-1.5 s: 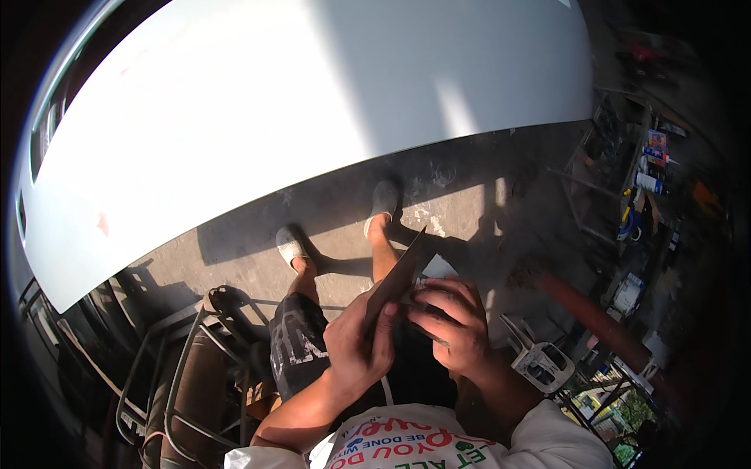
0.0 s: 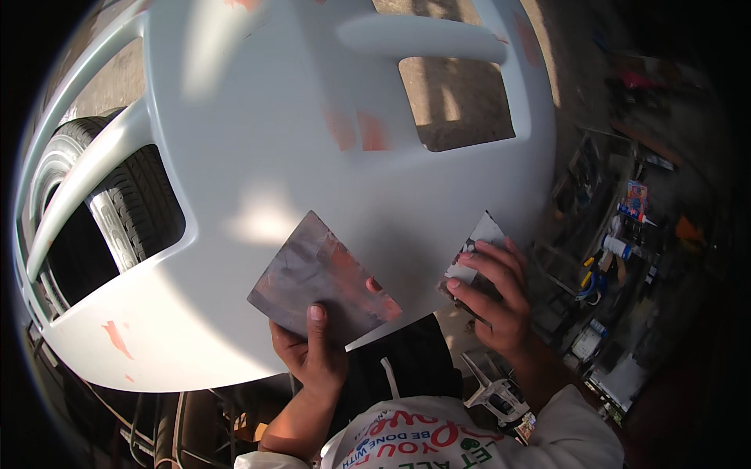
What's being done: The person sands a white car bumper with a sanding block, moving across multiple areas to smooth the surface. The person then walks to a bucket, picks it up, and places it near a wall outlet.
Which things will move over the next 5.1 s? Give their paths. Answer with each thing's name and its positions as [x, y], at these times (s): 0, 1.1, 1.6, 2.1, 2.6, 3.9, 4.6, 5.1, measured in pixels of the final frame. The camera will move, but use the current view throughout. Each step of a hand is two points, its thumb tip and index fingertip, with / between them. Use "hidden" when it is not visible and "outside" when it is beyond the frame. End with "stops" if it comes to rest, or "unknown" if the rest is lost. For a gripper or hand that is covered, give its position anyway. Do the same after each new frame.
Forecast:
large grey metal putty plate: [325, 281] [244, 275] [251, 271] [257, 290] [220, 257] [250, 245] [269, 239] [289, 246]
small shiny metal putty spreader: [476, 260] [372, 81] [363, 76] [417, 47] outside outside outside [183, 64]
left hand: [313, 311]/[293, 283] [237, 299]/[221, 292] [246, 295]/[223, 292] [249, 313]/[225, 304] [209, 281]/[195, 274] [241, 265]/[220, 265] [280, 233]/[256, 222] [300, 234]/[276, 224]
right hand: [462, 296]/[451, 286] [382, 138]/[372, 131] [377, 133]/[366, 126] [447, 80]/[418, 77] [431, 7]/[401, 3] outside outside [197, 105]/[182, 105]

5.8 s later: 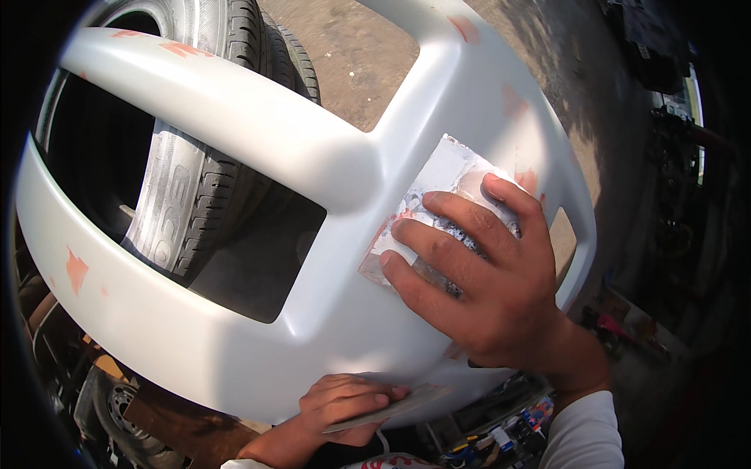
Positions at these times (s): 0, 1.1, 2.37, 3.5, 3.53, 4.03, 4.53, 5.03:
large grey metal putty plate: [387, 409] [378, 405] [364, 399] [359, 402] [359, 401] [373, 401] [404, 408] [497, 435]
small shiny metal putty spreader: [444, 213] [548, 181] [529, 115] [569, 153] [567, 154] [583, 198] [597, 331] [512, 429]
left hand: [390, 405]/[383, 395] [385, 399]/[381, 389] [365, 404]/[355, 386] [367, 404]/[357, 386] [367, 404]/[357, 386] [378, 407]/[365, 389] [397, 429]/[383, 396] [495, 442]/[490, 429]
right hand: [427, 286]/[411, 266] [548, 217]/[533, 194] [519, 155]/[517, 126] [564, 172]/[560, 152] [566, 171]/[561, 151] [585, 211]/[578, 192] [591, 341]/[596, 327] [502, 439]/[510, 437]

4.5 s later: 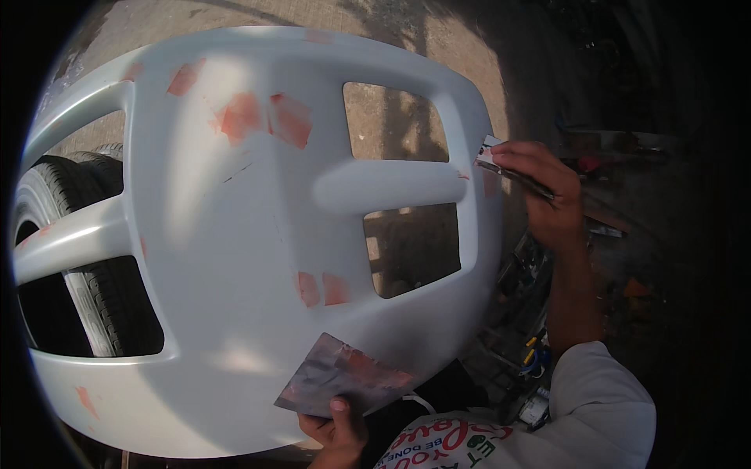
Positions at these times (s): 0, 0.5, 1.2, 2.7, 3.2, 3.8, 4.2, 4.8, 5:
large grey metal putty plate: [340, 379] [520, 344] [530, 328] [547, 257] [544, 177] [534, 130] [526, 153] [530, 183] [518, 183]
small shiny metal putty spreader: [510, 168] [537, 327] [546, 334] [541, 260] [546, 182] [524, 135] [522, 109] [523, 101] [495, 97]
left hand: [336, 405]/[317, 376] [521, 354]/[506, 343] [531, 332]/[523, 327] [552, 261]/[541, 257] [549, 182]/[538, 178] [540, 139]/[535, 136] [534, 155]/[522, 157] [533, 192]/[523, 180] [522, 192]/[509, 187]
right hand: [517, 184]/[502, 163] [536, 342]/[539, 338] [539, 344]/[547, 336] [540, 261]/[538, 253] [544, 180]/[539, 172] [538, 148]/[532, 148] [534, 123]/[528, 123] [525, 107]/[516, 98] [501, 104]/[494, 110]

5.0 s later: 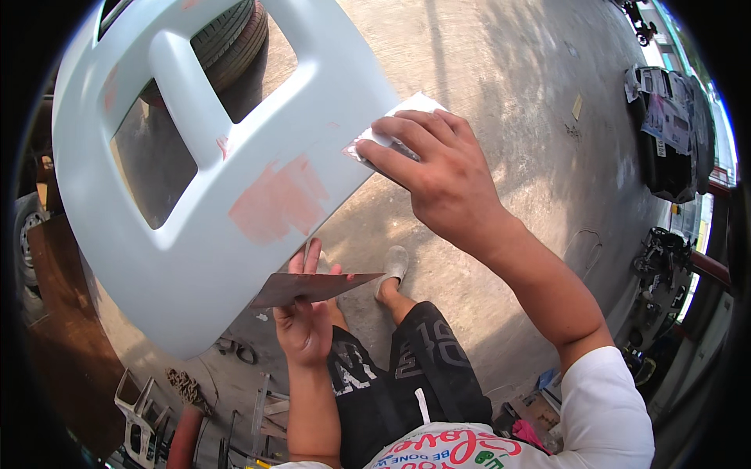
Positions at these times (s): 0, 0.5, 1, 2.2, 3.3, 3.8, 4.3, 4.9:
large grey metal putty plate: [310, 287] [318, 288] [298, 316] [273, 331] [280, 335] [380, 255] [393, 253] [386, 260]
small shiny metal putty spreader: [399, 138] [346, 121] [349, 166] [309, 219] [404, 273] [450, 165] [433, 130] [436, 128]
left hand: [300, 302]/[286, 267] [310, 298]/[301, 270] [290, 313]/[307, 314] [269, 331]/[272, 331] [272, 338]/[277, 332] [360, 246]/[378, 255] [377, 254]/[385, 249] [365, 257]/[374, 257]
right hand: [406, 163]/[371, 148] [360, 128]/[343, 119] [360, 187]/[331, 168] [317, 245]/[294, 222] [416, 275]/[390, 259] [454, 194]/[433, 175] [435, 168]/[418, 157] [439, 152]/[428, 138]

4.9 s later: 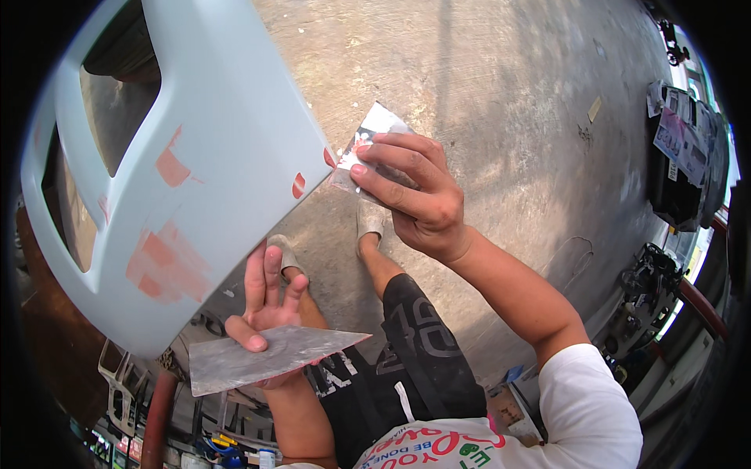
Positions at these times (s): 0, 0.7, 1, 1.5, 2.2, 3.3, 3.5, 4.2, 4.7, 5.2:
large grey metal putty plate: [270, 355] [271, 304] [245, 311] [251, 314] [280, 295] [257, 314] [251, 327] [247, 341] [285, 317] [263, 347]
small shiny metal putty spreader: [375, 155] [400, 151] [377, 177] [359, 205] [390, 254] [382, 164] [358, 164] [332, 181] [347, 371] [376, 326]
left hand: [244, 354]/[258, 349] [254, 321]/[236, 267] [231, 332]/[213, 280] [236, 335]/[222, 275] [266, 324]/[246, 278] [234, 335]/[228, 273] [237, 345]/[226, 295] [243, 352]/[248, 321] [266, 337]/[277, 306] [259, 374]/[251, 345]
right hand: [378, 188]/[355, 175] [387, 217]/[350, 190] [368, 234]/[328, 215] [388, 224]/[335, 205] [405, 292]/[365, 286] [400, 180]/[370, 145] [374, 185]/[347, 153] [341, 202]/[325, 165] [354, 380]/[333, 400] [387, 367]/[344, 350]

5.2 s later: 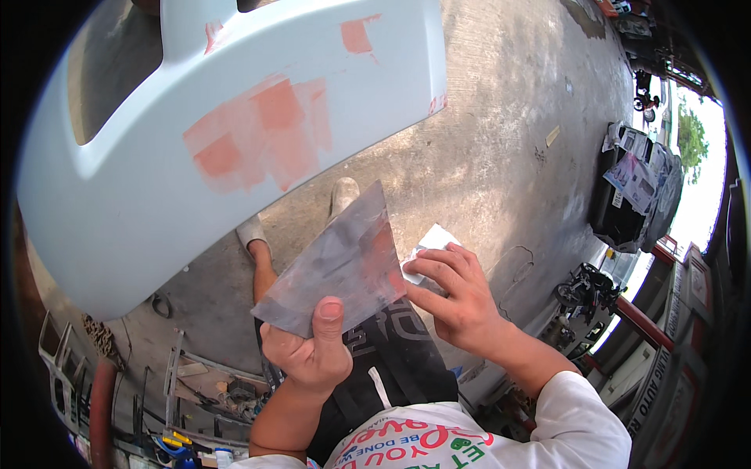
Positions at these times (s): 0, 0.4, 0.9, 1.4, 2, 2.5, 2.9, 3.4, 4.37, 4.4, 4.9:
large grey metal putty plate: [340, 267] [223, 292] [239, 285] [246, 279] [283, 368] [440, 369] [476, 296] [541, 91] outside outside outside
small shiny metal putty spreader: [432, 258] [370, 108] [398, 91] [384, 289] [371, 342] [467, 389] [485, 261] [543, 109] outside outside hidden
left hand: [333, 304]/[318, 269] [212, 314]/[193, 254] [215, 313]/[203, 261] [238, 304]/[251, 281] [268, 385]/[278, 358] [438, 379]/[428, 360] [480, 308]/[466, 289] [547, 92]/[534, 75] outside outside outside
right hand: [434, 305]/[402, 282] [389, 128]/[360, 96] [433, 99]/[381, 67] [405, 295]/[364, 289] [366, 342]/[348, 329] [462, 366]/[431, 376] [483, 250]/[467, 240] [550, 141]/[541, 116] outside outside unknown

